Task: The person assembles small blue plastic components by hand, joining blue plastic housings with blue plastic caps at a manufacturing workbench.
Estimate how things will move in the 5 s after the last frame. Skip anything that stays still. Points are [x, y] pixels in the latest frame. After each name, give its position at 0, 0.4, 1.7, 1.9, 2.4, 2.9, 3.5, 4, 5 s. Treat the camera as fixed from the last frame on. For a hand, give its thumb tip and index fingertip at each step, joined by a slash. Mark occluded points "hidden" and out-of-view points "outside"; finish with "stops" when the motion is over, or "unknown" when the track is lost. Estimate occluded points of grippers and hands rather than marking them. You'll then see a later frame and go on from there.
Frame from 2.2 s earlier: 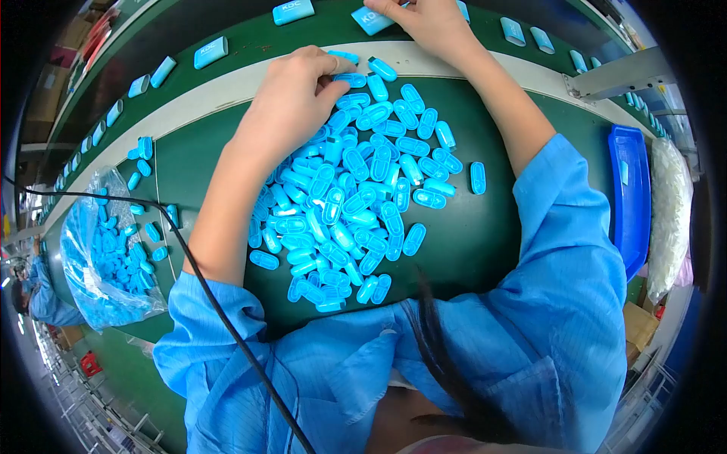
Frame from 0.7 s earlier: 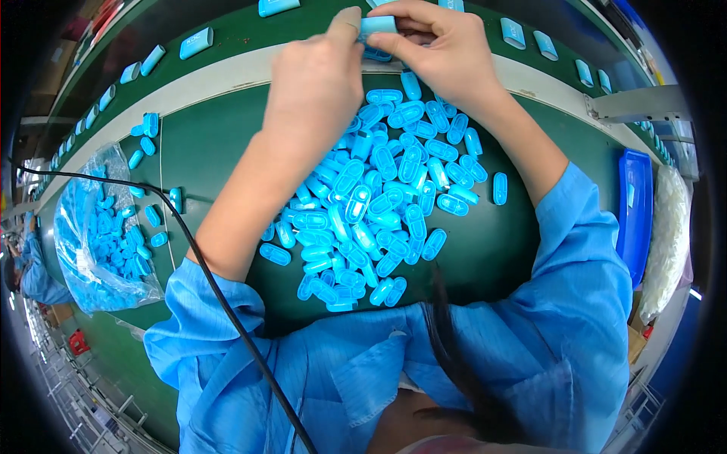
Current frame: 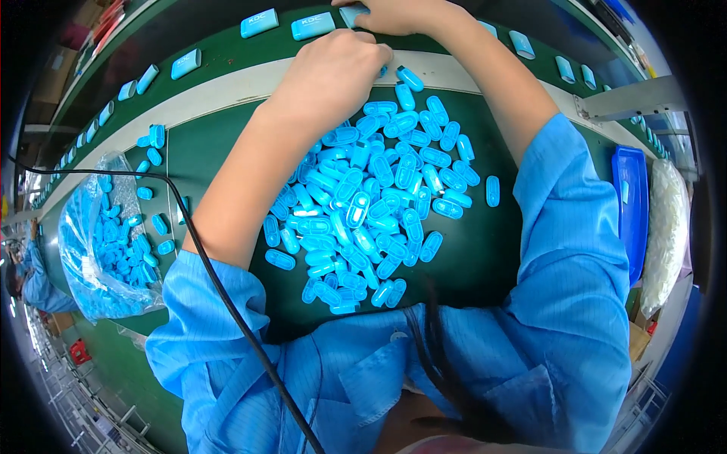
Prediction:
blue plastic housing: [353, 16] [376, 33] [303, 22] [179, 71] stops
blue plastic housing: hidden hidden hidden [357, 16] [371, 25] [332, 49] [333, 57] [305, 33] [224, 62]
blue plastic housing: hidden hidden [442, 24] hidden hidden hidden hidden hidden [337, 55]
blue plastic cap: [382, 69] [336, 40] [295, 28] hidden hidden hidden hidden hidden hidden
blue plastic cap: hidden hidden hidden hidden hidden [308, 52] [313, 55] [297, 39] hidden
blue plastic cap: hidden hidden hidden hidden hidden hidden hidden [294, 122] [308, 53]
left hand: [368, 66]/[377, 57] [339, 44]/[337, 25] [308, 81]/[317, 67] [321, 110]/[310, 92] [301, 88]/[339, 73] [313, 61]/[312, 45] [317, 67]/[312, 44] [287, 88]/[275, 63] [311, 59]/[308, 40]
right hand: [364, 16]/[344, 7] [373, 33]/[370, 29] [316, 15]/[324, 11] outside [369, 23]/[371, 1] [345, 51]/[342, 36] [350, 58]/[341, 42] [318, 27]/[320, 13] [350, 54]/[349, 53]

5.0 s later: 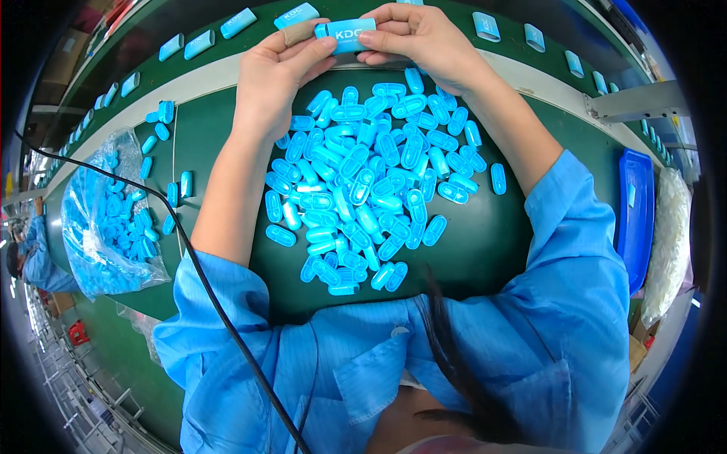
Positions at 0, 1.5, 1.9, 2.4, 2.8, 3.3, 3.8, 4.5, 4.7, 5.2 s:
blue plastic housing: [350, 35] [179, 52] stops
blue plastic housing: hidden [360, 15] [353, 16] [343, 26] [334, 24] [323, 9] [228, 29] stops
blue plastic housing: [486, 26] [486, 26] [486, 26] [486, 26] [486, 26] [486, 26] [393, 11] [368, 28] [369, 27] [355, 8]
blue plastic cap: hidden [310, 81] [322, 30] [322, 29] [319, 25] hidden hidden hidden hidden hidden
blue plastic cap: hidden [327, 82] [327, 82] [327, 82] [327, 80] [327, 78] [357, 22] [346, 27] [347, 28] [343, 14]
left hand: [325, 39]/[322, 22] [313, 92]/[305, 79] [329, 33]/[331, 31] [329, 40]/[330, 30] [340, 46]/[319, 14] [343, 84]/[321, 72] [366, 39]/[354, 31] [350, 38]/[345, 19] [350, 43]/[347, 22] [342, 84]/[343, 41]
right hand: [363, 37]/[362, 36] [366, 3]/[374, 4] [353, 24]/[349, 10] [360, 33]/[357, 19] [352, 34]/[352, 19] outside [398, 13]/outside [380, 40]/[372, 21] [380, 39]/[371, 20] [366, 9]/outside

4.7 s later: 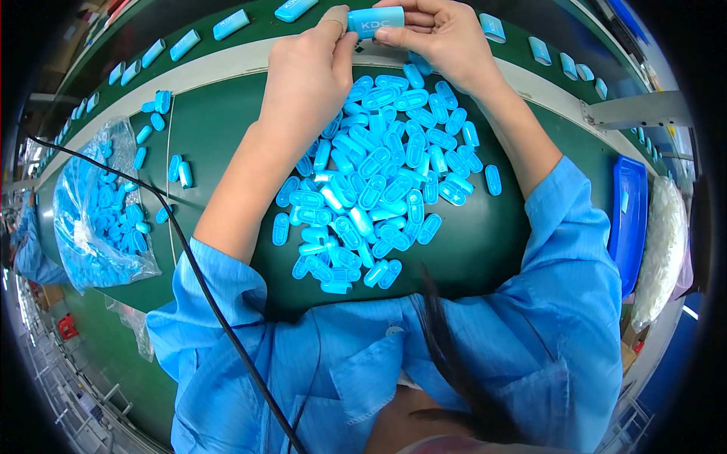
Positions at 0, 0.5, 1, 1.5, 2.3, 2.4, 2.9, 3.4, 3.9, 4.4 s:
blue plastic housing: [376, 22] [360, 2] [198, 21] stops
blue plastic housing: hidden hidden [399, 11] [390, 22] [372, 9] [372, 5] outside stops
blue plastic housing: [492, 27] [492, 27] hidden hidden hidden hidden [419, 12] [398, 26] [396, 34] [379, 8]
blue plastic cap: hidden hidden [359, 37] [350, 20] [351, 14] [354, 12] hidden hidden hidden hidden
blue plastic cap: hidden hidden hidden [368, 77] [368, 77] [368, 77] [363, 40] [362, 18] [370, 35] [359, 13]
left hand: [353, 38]/[350, 17] [343, 79]/[346, 35] [356, 48]/[348, 31] [356, 30]/[358, 16] [371, 33]/outside [360, 26]/[345, 7] [367, 52]/[365, 29] [362, 33]/[361, 22] [382, 52]/[371, 35] [348, 32]/[340, 4]
right hand: [382, 36]/[374, 16] [370, 6]/outside [402, 4]/[407, 2] [391, 31]/[382, 17] [385, 19]/[382, 10] [380, 9]/outside [418, 10]/[426, 1] [395, 34]/[388, 23] [405, 46]/[400, 26] [387, 12]/outside

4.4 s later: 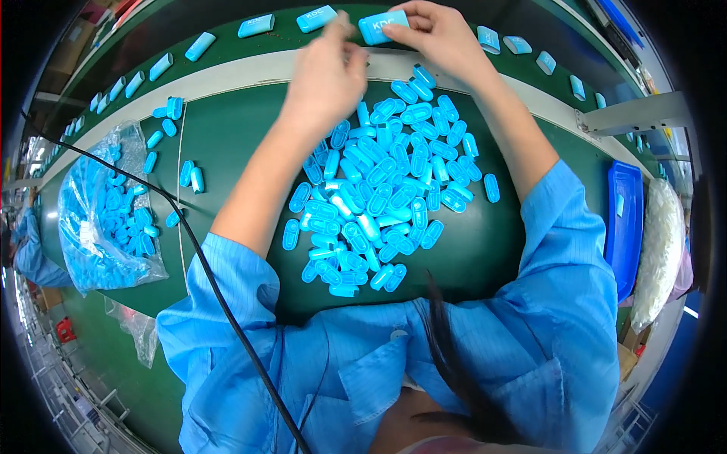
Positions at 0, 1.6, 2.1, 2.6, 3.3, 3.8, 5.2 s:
blue plastic housing: [316, 18] [284, 31] [193, 52] stops
blue plastic housing: [383, 27] [338, 13] [213, 26] stops
blue plastic housing: hidden hidden [423, 13] [405, 30] [382, 45] [335, 28] [295, 23]
blue plastic cap: hidden [348, 100] [357, 96] [357, 39] [351, 41] [318, 33] hidden
left hand: [353, 49]/[346, 21] [282, 18]/[278, 8] [358, 101]/[358, 83] [366, 44]/[363, 25] [360, 55]/[358, 35] [315, 51]/[305, 13] [347, 288]/[354, 278]
right hand: [389, 29]/[390, 14] [337, 4]/[348, 2] [421, 11]/outside [396, 37]/[392, 29] [386, 51]/[379, 37] [341, 29]/[342, 20] [424, 23]/[430, 5]

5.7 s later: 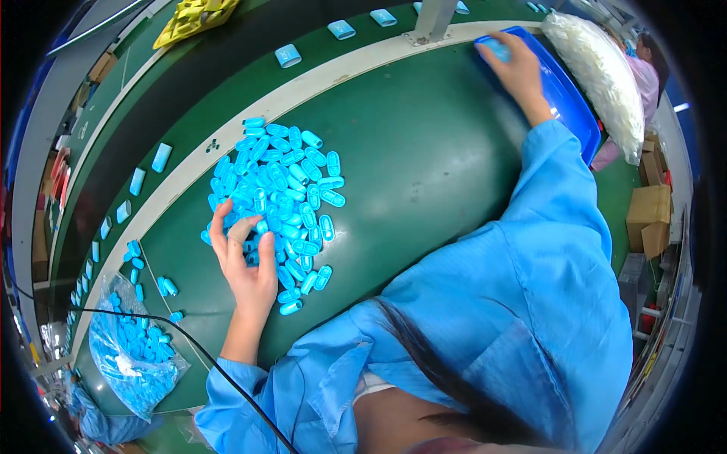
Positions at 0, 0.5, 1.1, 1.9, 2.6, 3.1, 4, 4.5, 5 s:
blue plastic housing: [495, 50] [485, 50] [483, 58] stops
blue plastic housing: [289, 54] [289, 54] [246, 74] [215, 108] [205, 100] [192, 108] stops
blue plastic housing: [341, 30] [341, 30] [341, 30] [341, 30] [341, 30] [286, 63] [236, 100] [228, 100] [206, 107]
blue plastic housing: [383, 17] [383, 17] [383, 17] [383, 17] [383, 17] [383, 17] [383, 17] [383, 17] [306, 52]
blue plastic cap: [261, 226] [206, 135] [226, 110] [237, 105] [229, 95] hidden hidden hidden hidden
left hand: [266, 232]/[256, 217] [201, 143]/[200, 130] [224, 112]/[227, 102] [238, 114]/[234, 100] [224, 104]/[207, 81] [276, 108]/[266, 105] [251, 106]/[247, 90] [251, 109]/[238, 87] [288, 121]/[271, 125]
right hand: [486, 51]/[497, 38] [465, 39]/[471, 26] [265, 71]/[262, 60] [256, 100]/[248, 88] [243, 89]/[243, 80] [290, 55]/[296, 46] [272, 93]/[264, 80] [265, 94]/[260, 78] [283, 45]/[287, 31]

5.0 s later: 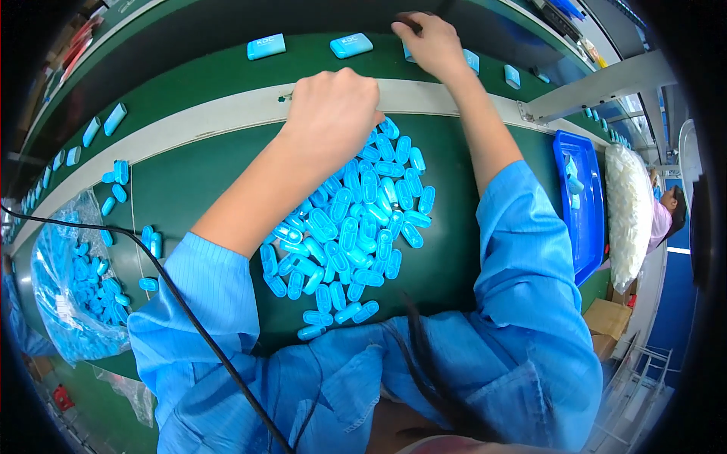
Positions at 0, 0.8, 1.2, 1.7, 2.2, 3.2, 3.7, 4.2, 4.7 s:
blue plastic housing: [409, 50] [378, 74] [380, 79] [374, 69] [327, 47] stops
blue plastic housing: [470, 61] [470, 61] [470, 61] [470, 61] [423, 49] [372, 72] [371, 71] [364, 46] [360, 42]
blue plastic housing: [512, 76] [512, 76] [512, 76] [512, 76] [512, 76] [512, 76] [512, 76] [459, 60] [430, 54]
blue plastic cap: hidden hidden hidden hidden [315, 110] [341, 61] [346, 66] [346, 48] hidden
blue plastic cap: hidden hidden hidden hidden hidden [359, 112] [359, 112] [359, 112] [373, 92]
left hand: [374, 117]/[352, 110] [352, 74]/[349, 61] [351, 83]/[349, 62] [339, 80]/[348, 50] [307, 112]/[305, 102] [344, 71]/[342, 57] [346, 81]/[342, 58] [350, 71]/[333, 41] [369, 101]/[358, 87]
right hand: [394, 29]/[403, 19] [380, 80]/[375, 61] [382, 85]/[378, 62] [375, 73]/[375, 52] [421, 30]/[425, 21] [376, 77]/[372, 61] [380, 82]/[377, 60] [376, 52]/[377, 32] [426, 49]/[435, 38]

